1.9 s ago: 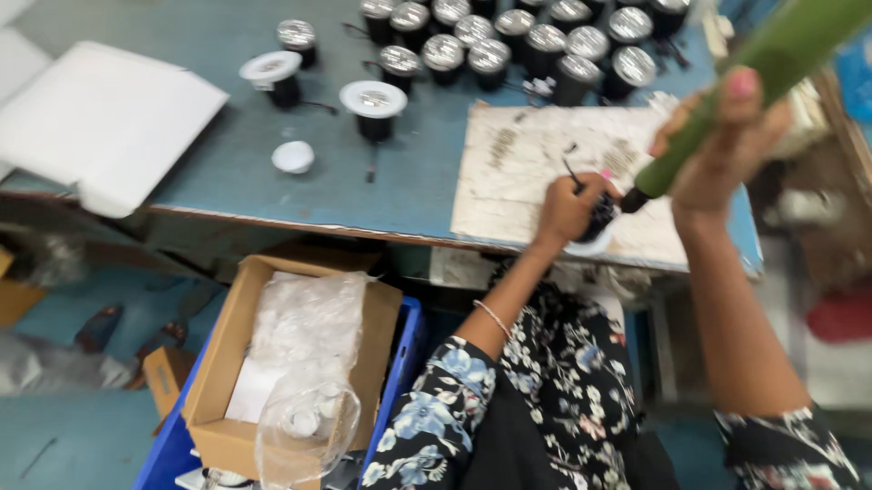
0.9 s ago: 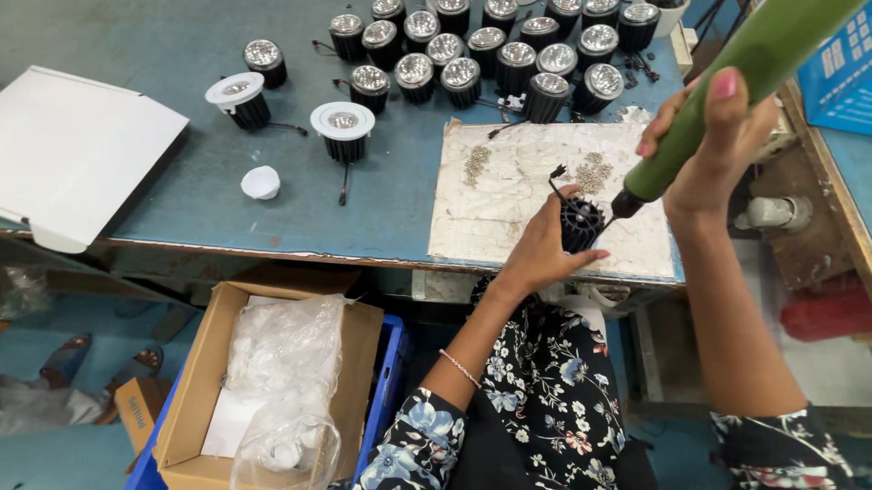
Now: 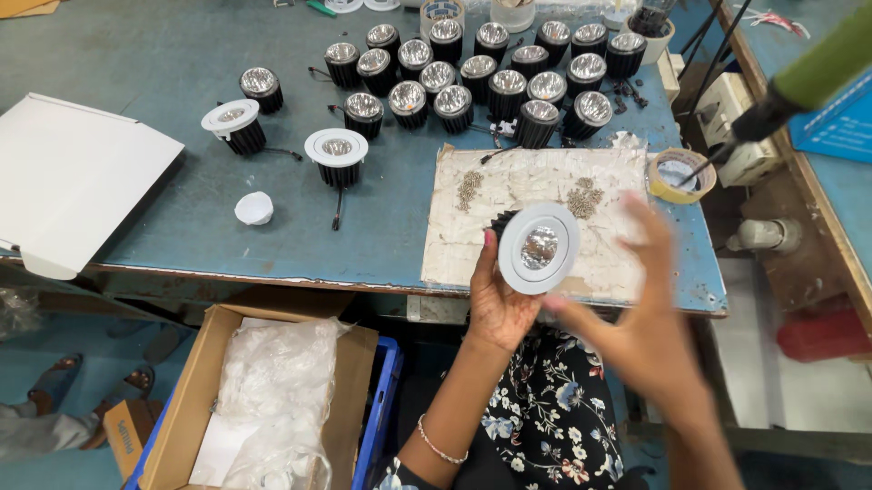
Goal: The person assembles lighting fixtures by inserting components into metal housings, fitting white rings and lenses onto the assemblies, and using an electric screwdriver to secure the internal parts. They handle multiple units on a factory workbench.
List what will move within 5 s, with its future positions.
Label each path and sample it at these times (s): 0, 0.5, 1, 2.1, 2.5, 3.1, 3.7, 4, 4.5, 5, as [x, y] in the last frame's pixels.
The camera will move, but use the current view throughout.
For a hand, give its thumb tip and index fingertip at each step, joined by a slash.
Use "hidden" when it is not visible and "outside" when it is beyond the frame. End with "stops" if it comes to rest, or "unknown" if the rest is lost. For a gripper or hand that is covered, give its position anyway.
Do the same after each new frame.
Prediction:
black downlight with white trim: [534, 246] [547, 254] [569, 263] [572, 282] [575, 286] [544, 278] [260, 222] [228, 86] [315, 101] [313, 98]
left hand: [486, 235]/[527, 222] [496, 240]/[540, 234] [510, 246]/[539, 204] [568, 312]/[556, 230] [560, 323]/[552, 231] [563, 305]/[538, 240] [229, 210]/[267, 196] [234, 41]/[254, 56] [338, 67]/[332, 74] [319, 76]/[310, 78]
right hand: [565, 299]/[646, 199] [523, 309]/[574, 206] [549, 321]/[601, 221] [571, 338]/[575, 246] [563, 342]/[593, 238] [548, 331]/[550, 237] [552, 239]/[549, 208] [552, 232]/[545, 215] [555, 239]/[549, 223] [556, 240]/[548, 229]

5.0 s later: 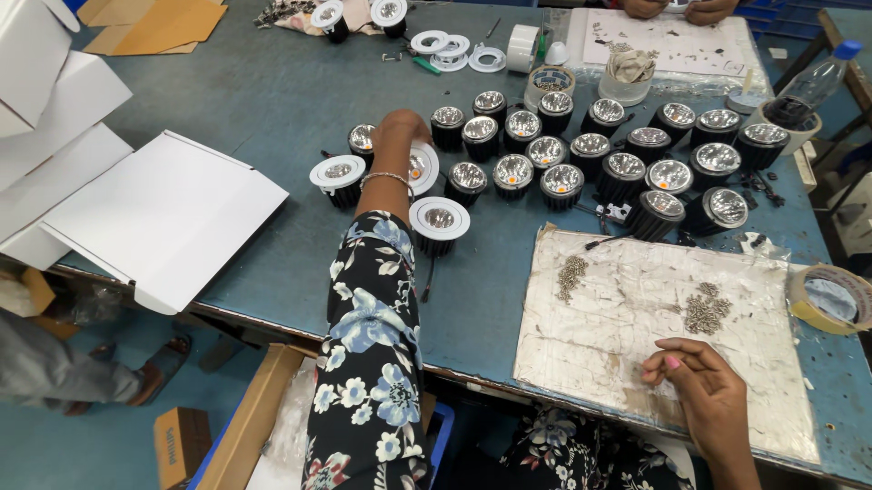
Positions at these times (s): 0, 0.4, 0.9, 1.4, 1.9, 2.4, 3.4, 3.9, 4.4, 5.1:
black finned lamp housing: [364, 140] [372, 142] [361, 58] [618, 336] [528, 320] [517, 304] [519, 309] [522, 307] [511, 303] [510, 300]
left hand: [420, 137]/[410, 137] [378, 150]/[374, 133] [386, 73]/[351, 42] [554, 299]/[589, 281] [525, 303]/[491, 272] [509, 313]/[472, 287] [500, 309]/[475, 300] [510, 314]/[487, 298] [498, 309]/[479, 296] [492, 309]/[475, 301]
right hand: [671, 362]/[659, 345] [674, 361]/[662, 346] [672, 360]/[661, 347] [670, 357]/[658, 349] [640, 361]/[629, 356] [769, 425]/[730, 393] outside unknown

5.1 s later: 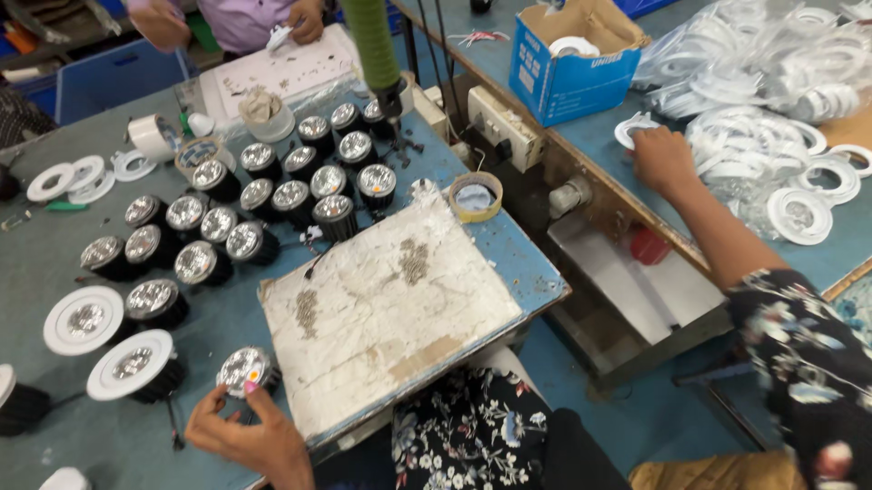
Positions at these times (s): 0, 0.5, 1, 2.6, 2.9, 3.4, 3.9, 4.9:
black finned lamp housing: [248, 373] [248, 378] [248, 375] [257, 356] [241, 377] stops
white trim ring: [636, 131] [643, 103] [656, 113] [656, 113] [656, 113] hidden hidden hidden
white trim ring: hidden hidden hidden outside [678, 295] [340, 412] [290, 423] [290, 430]
white trim ring: hidden hidden hidden outside [683, 306] [357, 400] [389, 344] [387, 363]
left hand: [250, 388]/[226, 395] [245, 389]/[222, 409] [242, 393]/[213, 404] [244, 387]/[215, 395] [326, 414]/[298, 408] [361, 399]/[366, 362] [278, 417]/[313, 370] [258, 432]/[309, 375]
right hand: [628, 154]/[637, 146] [618, 128]/[639, 106] [708, 155]/[719, 140] outside [729, 332]/[699, 307] [387, 431]/[377, 399] [449, 316]/[424, 314] [418, 382]/[416, 357]

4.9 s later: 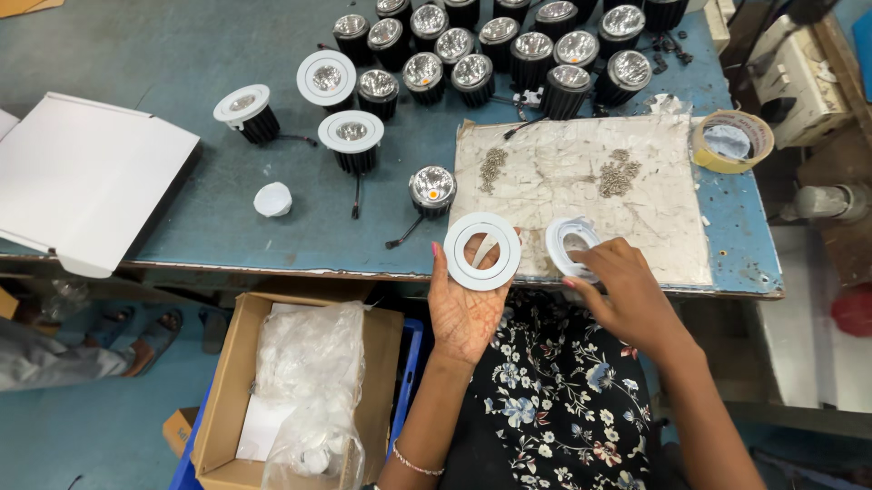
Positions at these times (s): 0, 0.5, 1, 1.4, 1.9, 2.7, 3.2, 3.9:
black finned lamp housing: [432, 192] [432, 192] [432, 192] [437, 193] [571, 217] [577, 231] stops
white trim ring: [481, 250] [499, 250] [491, 123] [433, 132] stops
white trim ring: [574, 248] [559, 238] [546, 241] [546, 241] [553, 245] stops
left hand: [430, 242]/[482, 222] [449, 240]/[501, 225] [469, 193]/[394, 174] [464, 200]/[413, 172] [609, 259]/[538, 178] [590, 280]/[550, 187] [574, 277]/[551, 194] [578, 276]/[551, 203]
right hand: [567, 285]/[573, 264] [551, 263]/[549, 242] [512, 122]/[514, 143] [457, 135]/[454, 141] [608, 229]/[563, 222] [575, 246]/[590, 210] [565, 247]/[597, 216] [562, 252]/[601, 219]

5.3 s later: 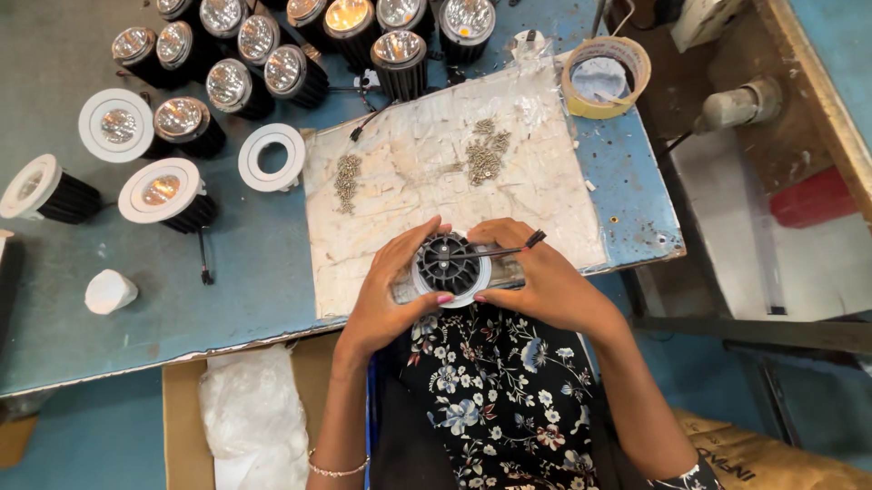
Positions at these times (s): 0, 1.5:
white trim ring: [451, 283] [447, 257]
right hand: [478, 302]/[471, 239] [475, 284]/[464, 233]

